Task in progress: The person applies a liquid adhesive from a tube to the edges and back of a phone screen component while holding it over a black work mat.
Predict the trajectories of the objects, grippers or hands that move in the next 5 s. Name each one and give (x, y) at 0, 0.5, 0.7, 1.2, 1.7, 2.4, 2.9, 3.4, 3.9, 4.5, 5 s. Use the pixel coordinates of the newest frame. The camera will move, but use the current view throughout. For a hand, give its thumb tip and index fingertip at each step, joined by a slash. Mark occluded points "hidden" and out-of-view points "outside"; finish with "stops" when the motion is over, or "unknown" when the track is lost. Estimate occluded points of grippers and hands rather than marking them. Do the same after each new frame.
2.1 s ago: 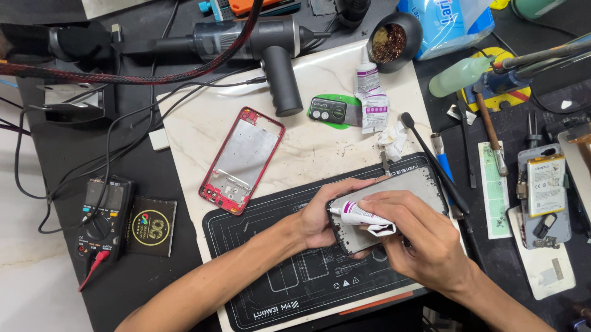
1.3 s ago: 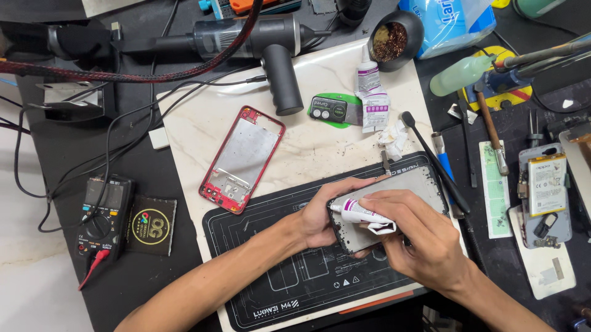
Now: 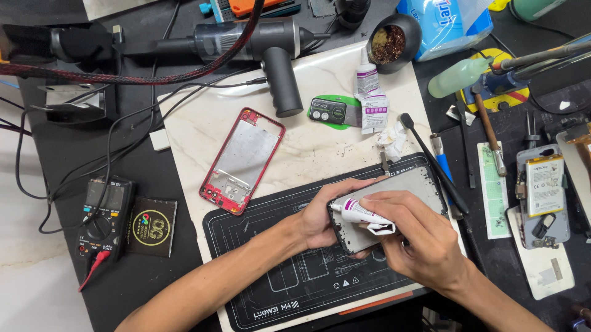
phone screen panel with silver back: (388, 210) (388, 210) (387, 210) (387, 209) (386, 207) (380, 215) (365, 225) (368, 223) (361, 226) stops
white and purple adhesive tube: (364, 216) (364, 216) (364, 215) (364, 215) (373, 212) (445, 191) (418, 190) (415, 192) (403, 191) stops
left hand: (362, 179)/(388, 212) (361, 180)/(393, 203) (359, 180)/(391, 194) (359, 178)/(391, 198) (357, 181)/(394, 178) (355, 170)/(400, 165) (360, 171)/(405, 192) (364, 173)/(407, 170) (357, 170)/(395, 176) (358, 172)/(395, 176) (358, 172)/(399, 185)
right hand: (378, 223)/(368, 200) (377, 223)/(367, 200) (377, 224)/(368, 199) (375, 224)/(367, 200) (381, 219)/(378, 196) (434, 203)/(453, 178) (408, 200)/(428, 182) (406, 200)/(423, 184) (395, 198)/(411, 184) stops

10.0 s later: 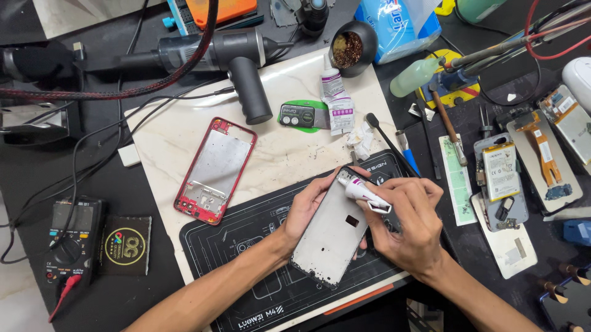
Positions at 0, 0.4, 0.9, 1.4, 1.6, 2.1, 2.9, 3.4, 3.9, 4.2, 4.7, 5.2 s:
white and purple adhesive tube: (366, 194) (365, 194) (364, 196) (365, 194) (364, 197) (362, 199) (361, 200) (363, 199) (362, 199) (361, 201) stops
right hand: (361, 204)/(370, 186) (360, 204)/(369, 188) (358, 207)/(368, 190) (360, 204)/(369, 187) (359, 206)/(367, 190) (357, 208)/(367, 191) (355, 210)/(365, 193) (356, 209)/(366, 193) (355, 211)/(366, 193) (353, 213)/(364, 196) stops

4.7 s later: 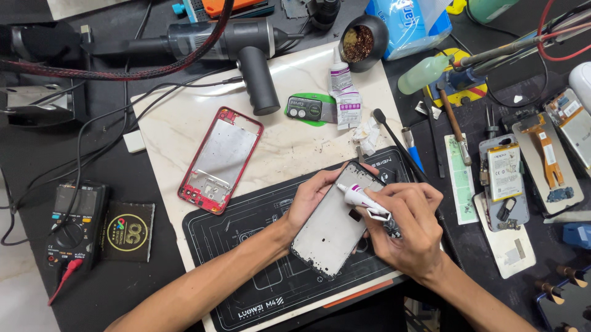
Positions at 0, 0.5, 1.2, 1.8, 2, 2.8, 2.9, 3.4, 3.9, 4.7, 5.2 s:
white and purple adhesive tube: (365, 201) (365, 200) (339, 257) (329, 254) (327, 254) (327, 254) (328, 252) (328, 251) stops
right hand: (359, 210)/(368, 193) (359, 209)/(370, 191) (337, 264)/(339, 242) (329, 262)/(329, 246) (328, 263)/(328, 245) (328, 263)/(327, 245) (327, 263)/(328, 245) (325, 261)/(328, 243) (328, 258)/(328, 240) (328, 256)/(327, 237) (330, 256)/(330, 235)

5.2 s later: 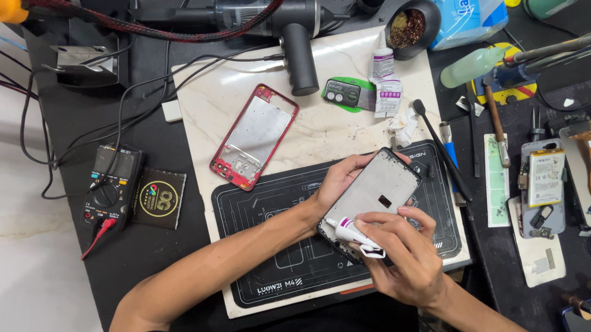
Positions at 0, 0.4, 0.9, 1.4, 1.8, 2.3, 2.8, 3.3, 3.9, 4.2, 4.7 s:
phone screen panel with silver back: (368, 205) (368, 206) (368, 206) (369, 206) (369, 206) (369, 205) (369, 206) (366, 205) (368, 208) (371, 222) (385, 237)
white and purple adhesive tube: (356, 235) (359, 233) (358, 235) (360, 233) (364, 227) (364, 228) (365, 228) (502, 163) (461, 186) (446, 182) (446, 182)
left hand: (371, 159)/(407, 165) (372, 157)/(407, 161) (371, 159)/(408, 163) (372, 159)/(407, 163) (371, 159)/(406, 163) (372, 158)/(406, 163) (373, 157)/(406, 162) (374, 155)/(413, 164) (383, 156)/(425, 175) (393, 168)/(432, 205) (401, 187)/(420, 209)
right hand: (356, 244)/(360, 223) (358, 242)/(360, 223) (356, 244)/(360, 222) (359, 242)/(363, 220) (362, 237)/(366, 218) (363, 238)/(366, 217) (364, 237)/(368, 216) (488, 176)/(496, 156) (447, 199)/(470, 192) (463, 196)/(489, 179) (380, 225)/(376, 206)

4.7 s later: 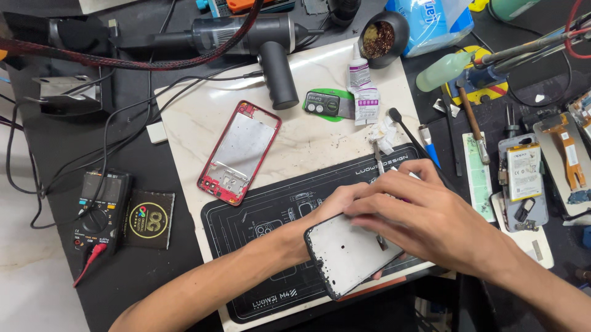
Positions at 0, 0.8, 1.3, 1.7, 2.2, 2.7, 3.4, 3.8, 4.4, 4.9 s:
phone screen panel with silver back: (368, 242) (368, 236) (365, 228) (341, 210) (333, 189) (349, 203) (356, 210) stops
white and purple adhesive tube: (406, 174) (406, 174) (406, 174) (406, 174) (429, 182) (439, 225) (365, 234) (362, 234) (364, 229) (364, 229)
left hand: (382, 191)/(402, 212) (379, 193)/(394, 211) (376, 179)/(402, 202) (353, 151)/(389, 173) (338, 128)/(381, 134) (346, 145)/(386, 150) (351, 152)/(387, 153) stops
right hand: (361, 230)/(354, 212) (349, 215)/(351, 202) (361, 188)/(374, 178) (425, 184)/(419, 162) (449, 199)/(440, 189) (447, 245)/(465, 217) (365, 242)/(371, 216) (361, 242)/(366, 218) (362, 239)/(367, 215) (364, 237)/(370, 215)

